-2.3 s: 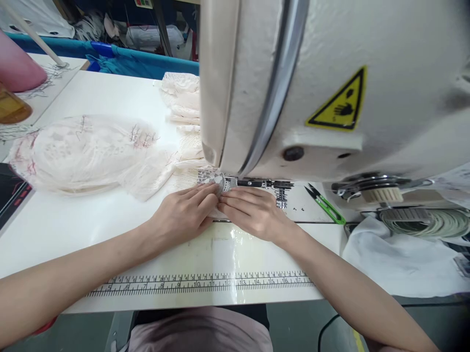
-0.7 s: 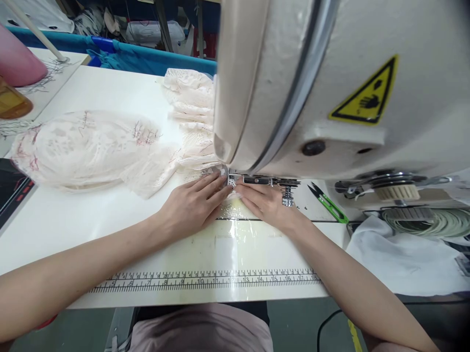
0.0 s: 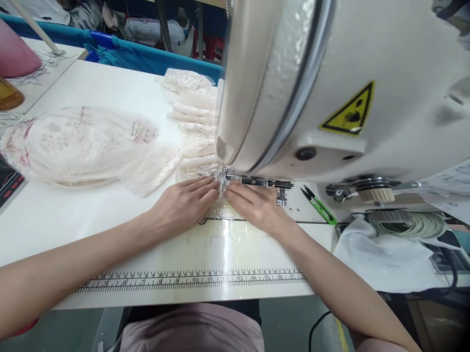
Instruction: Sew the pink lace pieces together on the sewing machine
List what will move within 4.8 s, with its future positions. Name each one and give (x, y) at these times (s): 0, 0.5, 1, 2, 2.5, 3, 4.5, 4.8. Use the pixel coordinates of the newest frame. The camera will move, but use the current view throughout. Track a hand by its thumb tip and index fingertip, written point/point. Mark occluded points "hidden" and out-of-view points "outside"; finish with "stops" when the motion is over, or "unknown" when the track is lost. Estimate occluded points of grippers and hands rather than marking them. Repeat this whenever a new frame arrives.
left hand: (211, 198)/(219, 193) (214, 203)/(226, 190) stops
right hand: (235, 197)/(221, 195) (229, 200)/(222, 201) (229, 201)/(220, 203) (235, 197)/(227, 196) (238, 194)/(230, 190) unknown

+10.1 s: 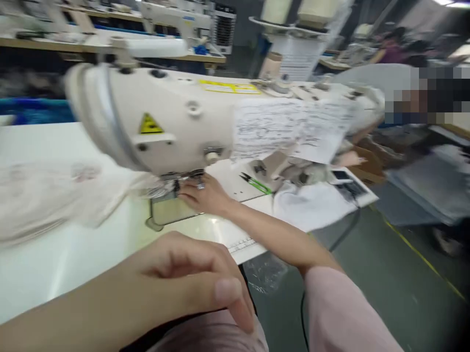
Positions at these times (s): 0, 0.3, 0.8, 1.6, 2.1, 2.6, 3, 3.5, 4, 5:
pink lace piece: (99, 198) (99, 198) (98, 202) (142, 247) (158, 236) (167, 228) (169, 220) (168, 217) (166, 214) (169, 203)
left hand: (229, 293)/(235, 332) (123, 217)/(128, 212) (90, 198)/(88, 184) (123, 249)/(127, 231) (157, 204)/(157, 211) (170, 207)/(175, 198) (174, 205)/(178, 192) (173, 203)/(177, 191) (173, 203)/(176, 189) (156, 197)/(163, 205)
right hand: (179, 194)/(181, 193) (180, 191)/(179, 193) (180, 193)/(180, 195) (181, 194)/(177, 194) (184, 204)/(167, 212) (190, 198)/(181, 202) (188, 197)/(174, 197) (189, 196)/(175, 195) (190, 196)/(177, 192) (184, 200)/(176, 198)

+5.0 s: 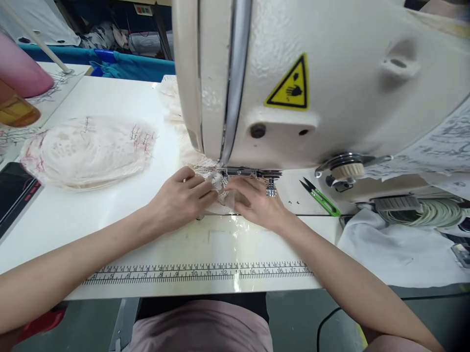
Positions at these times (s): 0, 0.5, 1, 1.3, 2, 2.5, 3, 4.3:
pink lace piece: (213, 191) (208, 185) (208, 184) (208, 184) (208, 186) (202, 180) (201, 177) (201, 175)
left hand: (206, 186)/(210, 194) (212, 195)/(226, 183) (211, 195)/(225, 182) (215, 196)/(227, 183) (203, 191)/(220, 185) (207, 191)/(217, 180) (211, 193)/(216, 179) (212, 193)/(221, 181)
right hand: (232, 194)/(224, 190) (232, 194)/(220, 197) (232, 195)/(221, 197) (237, 192)/(228, 193) (231, 193)/(220, 193) (229, 194)/(218, 194) (227, 193)/(223, 191) (235, 189)/(223, 180)

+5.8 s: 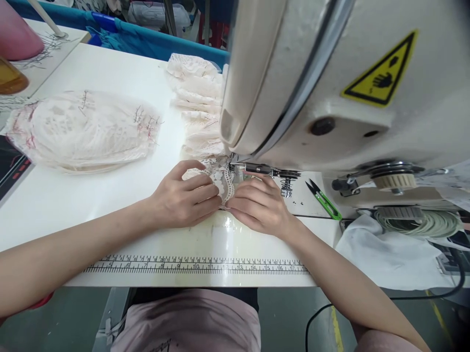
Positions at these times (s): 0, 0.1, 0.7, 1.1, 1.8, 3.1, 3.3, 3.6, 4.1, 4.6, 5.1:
pink lace piece: (213, 177) (213, 177) (211, 176) (210, 176) (210, 173) (207, 165) (206, 162) (205, 159) (204, 157) stops
left hand: (217, 199)/(217, 201) (216, 197)/(213, 203) (217, 199)/(229, 178) (211, 197)/(228, 177) (213, 196)/(226, 174) (218, 190)/(221, 186) (218, 187)/(220, 183) (216, 184)/(220, 177) (217, 185)/(227, 175) stops
right hand: (229, 205)/(228, 205) (228, 206)/(227, 206) (228, 204)/(225, 207) (227, 204)/(222, 206) (233, 200)/(227, 203) (238, 192)/(226, 194) (236, 191)/(225, 193) (238, 187)/(227, 191) (238, 187)/(226, 183) (237, 188)/(232, 178) (239, 186)/(231, 174)

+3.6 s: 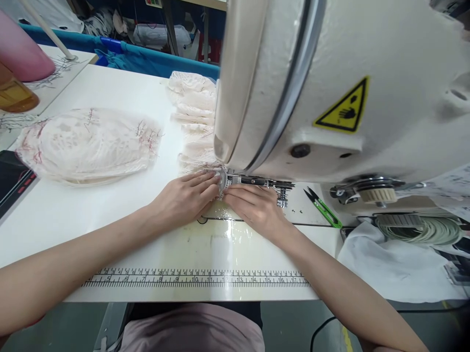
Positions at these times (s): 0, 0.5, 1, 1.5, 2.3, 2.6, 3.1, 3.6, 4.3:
pink lace piece: (203, 170) (203, 167) (203, 166) (201, 165) (202, 163) (201, 162) (201, 163) (201, 159) (199, 160)
pink lace piece: hidden hidden hidden hidden hidden hidden hidden (88, 147) (98, 146)
left hand: (215, 194)/(219, 187) (216, 195)/(225, 185) (217, 197)/(227, 185) (218, 195)/(227, 184) (219, 193)/(227, 180) (219, 192)/(225, 179) (219, 193)/(223, 182) (212, 182)/(207, 175) (104, 140)/(112, 145)
right hand: (236, 197)/(225, 201) (236, 196)/(224, 193) (235, 198)/(230, 188) (237, 196)/(229, 184) (233, 201)/(226, 187) (232, 202)/(228, 185) (236, 198)/(229, 186) (243, 197)/(237, 189) (240, 192)/(240, 190)

